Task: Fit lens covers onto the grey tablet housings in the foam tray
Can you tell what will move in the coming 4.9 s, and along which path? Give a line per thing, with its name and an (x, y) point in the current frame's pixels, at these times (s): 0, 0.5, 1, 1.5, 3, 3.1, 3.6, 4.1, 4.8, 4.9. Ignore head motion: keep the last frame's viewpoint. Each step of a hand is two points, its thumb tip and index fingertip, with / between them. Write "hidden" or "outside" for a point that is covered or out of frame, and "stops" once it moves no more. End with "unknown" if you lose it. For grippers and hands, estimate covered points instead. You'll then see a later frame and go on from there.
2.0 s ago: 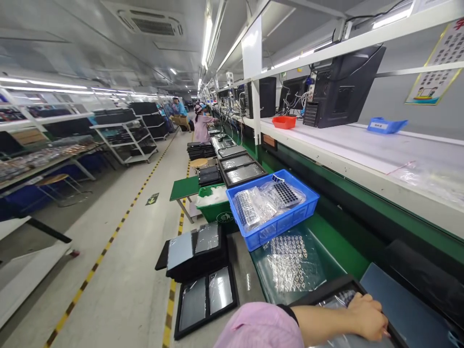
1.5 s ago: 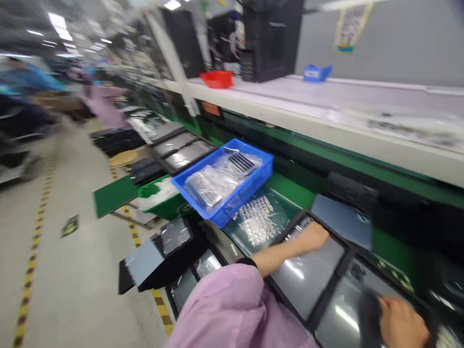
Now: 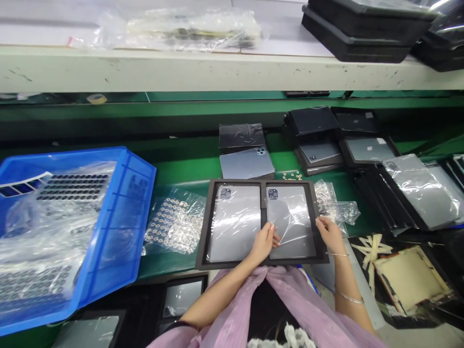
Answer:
clear protective film: (294, 224) (291, 224) (300, 238) (292, 230) (289, 219) stops
clear protective film: (234, 224) (234, 224) (234, 224) (234, 224) (234, 227) (230, 230) (225, 251) (230, 239) (236, 231) (235, 232)
left hand: (275, 226)/(276, 232) (279, 232)/(281, 230) (283, 251)/(285, 249) (275, 235)/(265, 220) (228, 194)/(229, 196) (228, 210)/(231, 212) (199, 255)/(205, 241) (207, 237)/(213, 243) (229, 242)/(232, 233) (229, 246)/(229, 239)
right hand: (316, 220)/(314, 221) (306, 224)/(307, 220) (320, 227)/(317, 229) (310, 220)/(310, 221) (261, 204)/(265, 192) (261, 209)/(268, 192) (260, 245)/(256, 246) (259, 229)/(257, 229) (247, 230)/(242, 223) (248, 231)/(241, 225)

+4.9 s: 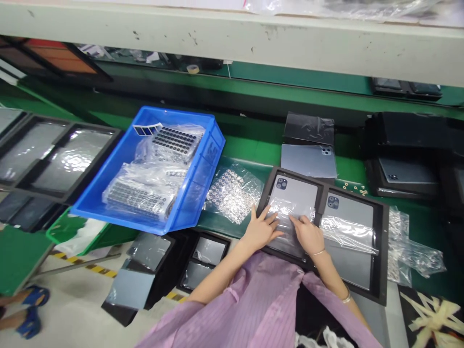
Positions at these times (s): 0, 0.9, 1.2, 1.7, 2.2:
tan teardrop lens cover backing: hidden hidden hidden (252, 198) (328, 241)
left hand: (281, 232)/(280, 226) (252, 199)/(250, 198) (252, 197)/(250, 196) (253, 196)/(248, 199) (334, 244)/(322, 241)
right hand: (298, 225)/(290, 217) (317, 231)/(313, 231) (318, 230)/(314, 229) (324, 235)/(319, 230) (329, 248)/(326, 244)

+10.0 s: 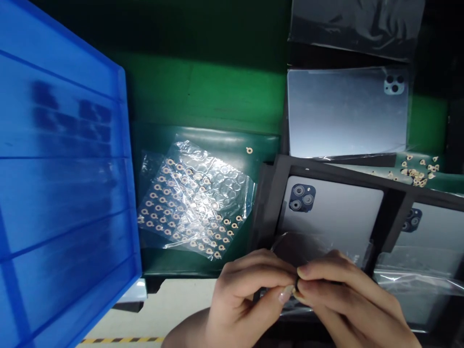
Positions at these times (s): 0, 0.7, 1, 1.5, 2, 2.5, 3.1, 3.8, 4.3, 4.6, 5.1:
tan teardrop lens cover backing: (296, 289) (268, 246) (268, 249) (275, 253) (246, 232) (255, 226) (240, 178) hidden hidden hidden hidden
small round lens cover: (298, 283) (314, 218) (296, 195) (296, 193) (299, 192) (302, 190) (295, 188) hidden hidden hidden hidden
left hand: (287, 288)/(306, 299) (255, 258)/(269, 255) (255, 257)/(268, 252) (261, 262)/(276, 258) (236, 238)/(243, 236) (245, 236)/(252, 233) (239, 183)/(242, 180) (241, 168)/(231, 156) outside outside (458, 298)/(437, 284)
right hand: (310, 290)/(300, 293) (318, 231)/(313, 231) (304, 201)/(293, 199) (304, 201)/(291, 197) (318, 205)/(298, 195) (325, 205)/(300, 191) (316, 203)/(292, 186) outside outside (454, 254)/(435, 239) (434, 241)/(426, 223)

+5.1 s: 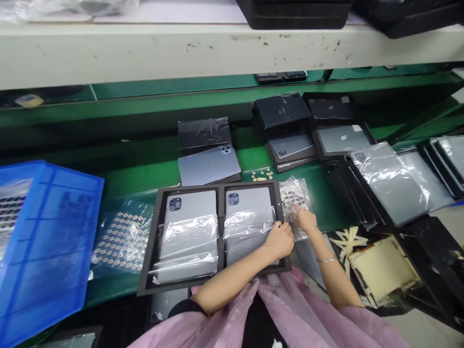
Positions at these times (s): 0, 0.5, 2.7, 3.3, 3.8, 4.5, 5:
dark grey tablet housing in film: (204, 132) (204, 132) (178, 211) hidden hidden (132, 164) (204, 146)
left hand: (294, 241)/(288, 240) (294, 242)/(289, 239) (106, 242)/(107, 232) unknown
right hand: (296, 215)/(293, 206) (290, 216)/(284, 210) (286, 220)/(279, 218) (286, 221)/(279, 218) (287, 222)/(281, 216) (295, 231)/(287, 225) (298, 230)/(291, 229)

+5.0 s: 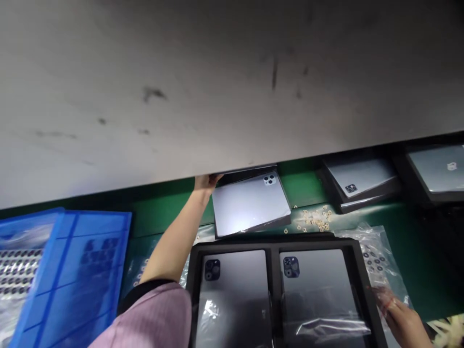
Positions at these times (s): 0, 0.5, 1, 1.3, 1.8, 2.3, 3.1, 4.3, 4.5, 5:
dark grey tablet housing in film: (245, 168) (242, 165) (241, 159) stops
clear bag of black lens covers: (376, 263) (377, 262) (384, 275) (393, 281) stops
small black lens cover: hidden hidden hidden hidden hidden hidden outside (303, 254) (309, 262) (300, 258)
left hand: (213, 165)/(208, 163) (213, 164)/(212, 162) (252, 268)/(258, 260) outside/(317, 345) outside outside outside outside outside outside
right hand: (384, 304)/(367, 296) (381, 299)/(371, 295) (405, 290)/(400, 287) outside outside outside outside (306, 258)/(302, 256) (312, 266)/(305, 259) (311, 271)/(299, 257)

